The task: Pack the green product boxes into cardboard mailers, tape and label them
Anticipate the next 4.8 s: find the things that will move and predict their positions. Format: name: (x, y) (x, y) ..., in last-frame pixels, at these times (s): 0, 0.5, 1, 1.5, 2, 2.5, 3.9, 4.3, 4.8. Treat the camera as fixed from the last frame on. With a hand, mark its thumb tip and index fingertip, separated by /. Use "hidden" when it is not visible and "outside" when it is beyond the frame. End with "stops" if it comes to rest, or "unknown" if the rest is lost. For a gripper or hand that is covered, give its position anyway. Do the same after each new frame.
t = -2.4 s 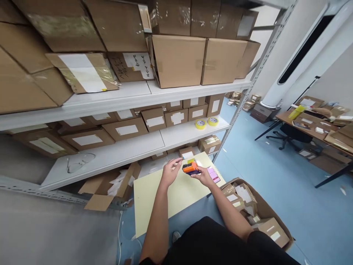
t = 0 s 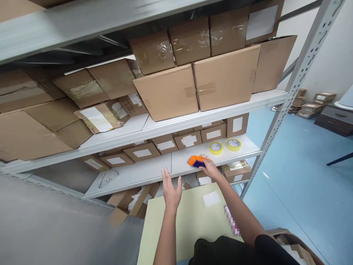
right hand: (199, 167)/(198, 159) (199, 162)/(197, 157) (178, 187)/(175, 184) outside outside outside outside outside outside

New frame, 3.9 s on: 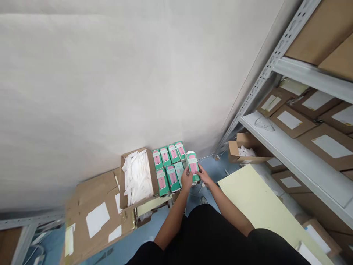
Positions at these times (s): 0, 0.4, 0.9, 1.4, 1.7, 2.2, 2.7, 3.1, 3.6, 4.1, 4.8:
green and pink product box: (193, 166) (206, 167) (250, 187) (299, 222) (310, 231) (279, 208) (269, 198) (268, 190) (269, 190) (270, 192) (268, 190)
right hand: (195, 171)/(194, 163) (206, 174)/(211, 165) (249, 197)/(256, 188) (303, 234)/(309, 225) (314, 241)/(317, 231) (283, 212)/(282, 214) (277, 202)/(275, 202) (274, 191)/(275, 192) (273, 193)/(274, 192) (270, 193)/(277, 192) (267, 193)/(272, 189)

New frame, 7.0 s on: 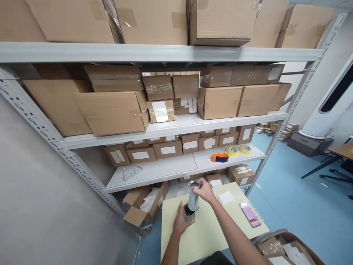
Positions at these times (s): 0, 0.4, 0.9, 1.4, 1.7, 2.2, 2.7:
green and pink product box: (189, 213) (195, 217) stops
pale blue bottle: (194, 197) (196, 202) (204, 203) (219, 200) (222, 196) (224, 195) (216, 197)
left hand: (194, 222)/(185, 201) (193, 200)/(187, 190) (198, 196)/(188, 186) (217, 191)/(202, 180) (222, 189)/(206, 177) (226, 190)/(206, 176) (216, 188)/(204, 178)
right hand: (194, 188)/(198, 186) (193, 188)/(199, 188) (208, 214)/(200, 193) (222, 211)/(217, 186) (226, 212)/(222, 186) (228, 213)/(224, 183) (217, 211)/(218, 185)

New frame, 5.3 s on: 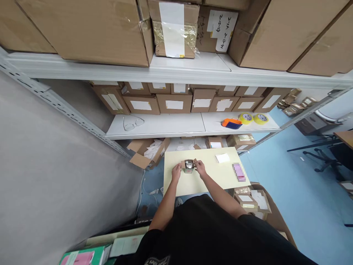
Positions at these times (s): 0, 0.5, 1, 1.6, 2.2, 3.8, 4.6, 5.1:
orange and blue tape dispenser: (232, 124) (232, 124) (232, 124) (232, 124) (229, 122) (227, 175) (232, 176) (232, 176)
green and pink product box: (189, 166) (189, 165) (172, 158) (176, 159) stops

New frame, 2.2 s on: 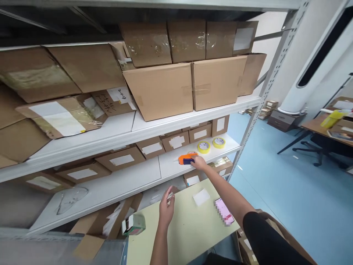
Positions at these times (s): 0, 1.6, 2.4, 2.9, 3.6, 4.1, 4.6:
orange and blue tape dispenser: (188, 159) (212, 225) (219, 224) stops
left hand: (173, 195)/(171, 187) (168, 261)/(169, 253) outside unknown
right hand: (192, 162)/(189, 157) (210, 220)/(212, 220) outside unknown

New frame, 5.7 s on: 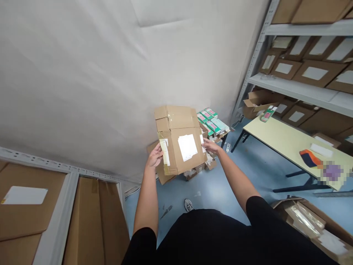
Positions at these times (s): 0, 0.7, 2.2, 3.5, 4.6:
cardboard mailer with white labels: (181, 141) (244, 132) (285, 122) (292, 121) (287, 118)
left hand: (164, 152)/(163, 141) (221, 132)/(222, 122) (277, 112)/(281, 106) (296, 99)/(292, 101) (280, 103)/(279, 106)
right hand: (202, 145)/(200, 138) (271, 146)/(271, 136) (294, 138)/(294, 136) (302, 128)/(306, 127) (311, 124)/(315, 125)

